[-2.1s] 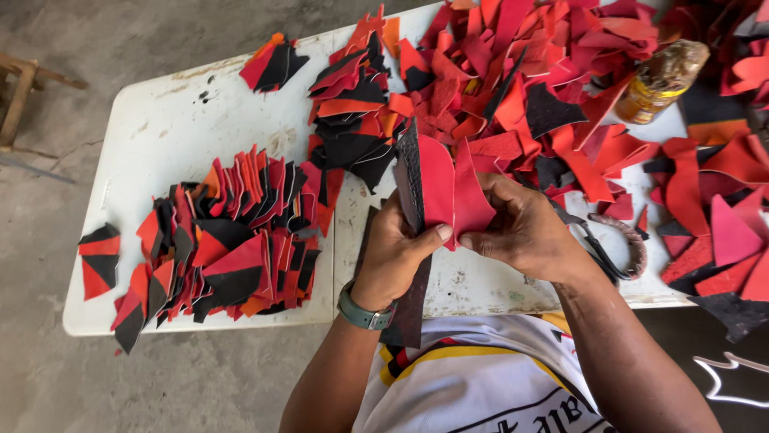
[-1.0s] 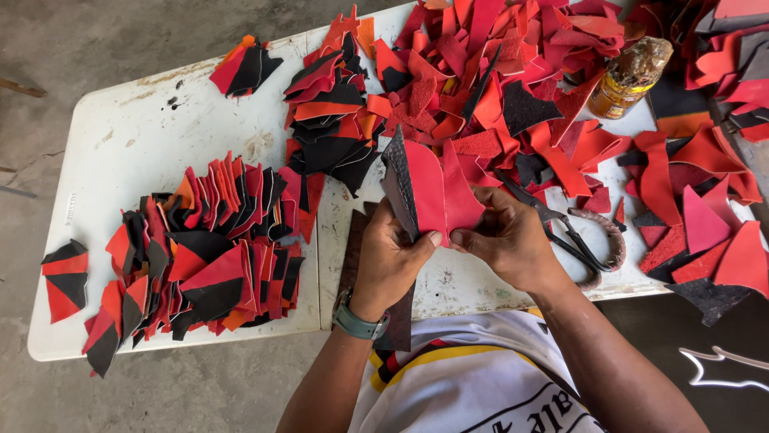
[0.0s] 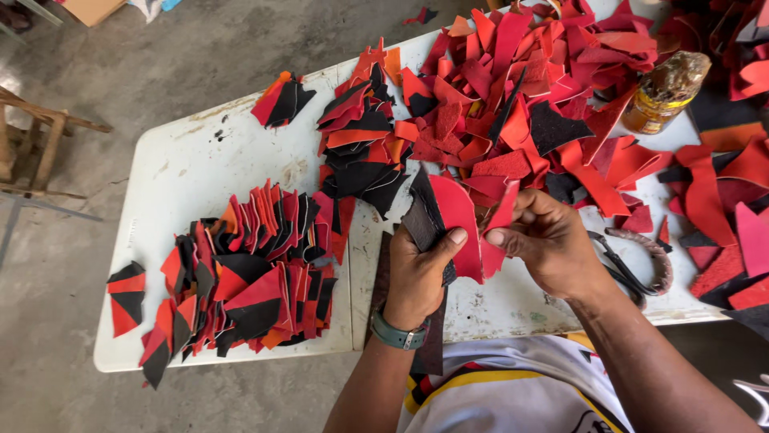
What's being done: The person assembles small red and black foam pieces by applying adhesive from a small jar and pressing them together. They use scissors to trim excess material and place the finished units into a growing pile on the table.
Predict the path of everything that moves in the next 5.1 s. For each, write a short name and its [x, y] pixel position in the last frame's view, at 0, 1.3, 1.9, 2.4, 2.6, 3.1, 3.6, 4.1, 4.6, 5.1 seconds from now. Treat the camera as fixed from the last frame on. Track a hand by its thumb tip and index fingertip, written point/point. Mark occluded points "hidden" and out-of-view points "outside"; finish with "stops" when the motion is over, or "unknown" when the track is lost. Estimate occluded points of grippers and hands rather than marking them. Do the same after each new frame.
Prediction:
red and black foam piece: [455, 225] [463, 242] [457, 236] [418, 256] [398, 278] [411, 283] [411, 292] [410, 283] stops
left hand: [463, 232]/[459, 214] [466, 234]/[456, 219] [463, 233]/[451, 226] [432, 262]/[398, 238] [401, 285]/[334, 252] [406, 288]/[408, 258] [408, 287]/[409, 255] [406, 287]/[410, 256] [408, 287]/[410, 255] [406, 288]/[395, 250]
right hand: [492, 236]/[494, 213] [493, 238]/[495, 214] [486, 237]/[484, 218] [436, 253]/[436, 236] [443, 269]/[436, 231] [430, 315]/[416, 288] [434, 322]/[424, 292] [428, 330]/[413, 288] [423, 324]/[414, 286] [434, 327]/[422, 288]

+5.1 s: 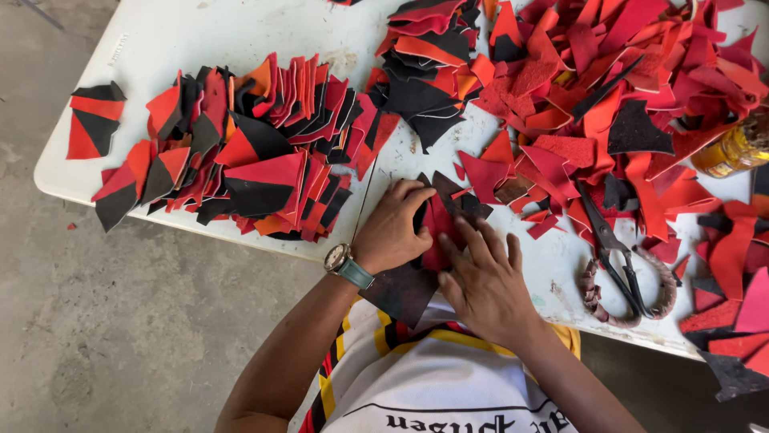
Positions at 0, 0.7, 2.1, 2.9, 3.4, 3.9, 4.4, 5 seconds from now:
red and black foam piece: [435, 226] [434, 235] [497, 198] [526, 165] [531, 170] [527, 171] [530, 140] [513, 155]
left hand: [423, 229]/[428, 187] [423, 216]/[416, 179] [508, 197]/[498, 169] [520, 203]/[507, 161] [514, 197]/[509, 173] [517, 197]/[507, 188] [520, 194]/[522, 178] [514, 197]/[504, 186]
right hand: [443, 276]/[445, 234] [445, 236]/[453, 216] [522, 211]/[517, 202] [539, 190]/[547, 173] [535, 213]/[579, 153] [528, 199]/[555, 163] [541, 200]/[561, 155] [521, 206]/[536, 178]

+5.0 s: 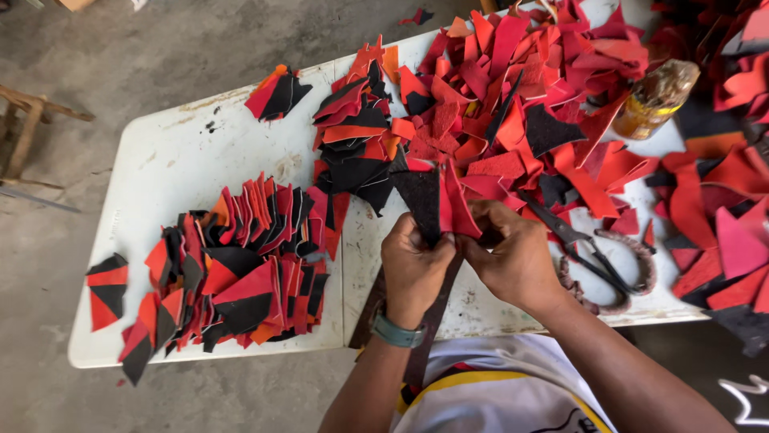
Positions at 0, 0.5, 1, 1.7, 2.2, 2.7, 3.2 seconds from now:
red and black foam piece: [435, 201] [438, 211] [417, 230] [415, 222] [440, 225] [440, 229] [407, 224]
scissors with wrapped handles: [577, 247] [577, 247] [575, 250] [593, 252] [521, 282] [515, 282] [504, 242]
left hand: [454, 234]/[441, 228] [411, 235]/[409, 224] [411, 244]/[408, 234] [406, 235]/[404, 219] [426, 240]/[425, 222] [428, 242]/[426, 228] [413, 238]/[405, 225]
right hand: [463, 240]/[464, 211] [471, 250]/[470, 219] [592, 278]/[597, 240] [578, 283]/[584, 266] [494, 291]/[507, 285] [494, 288]/[510, 308] [463, 269]/[482, 268]

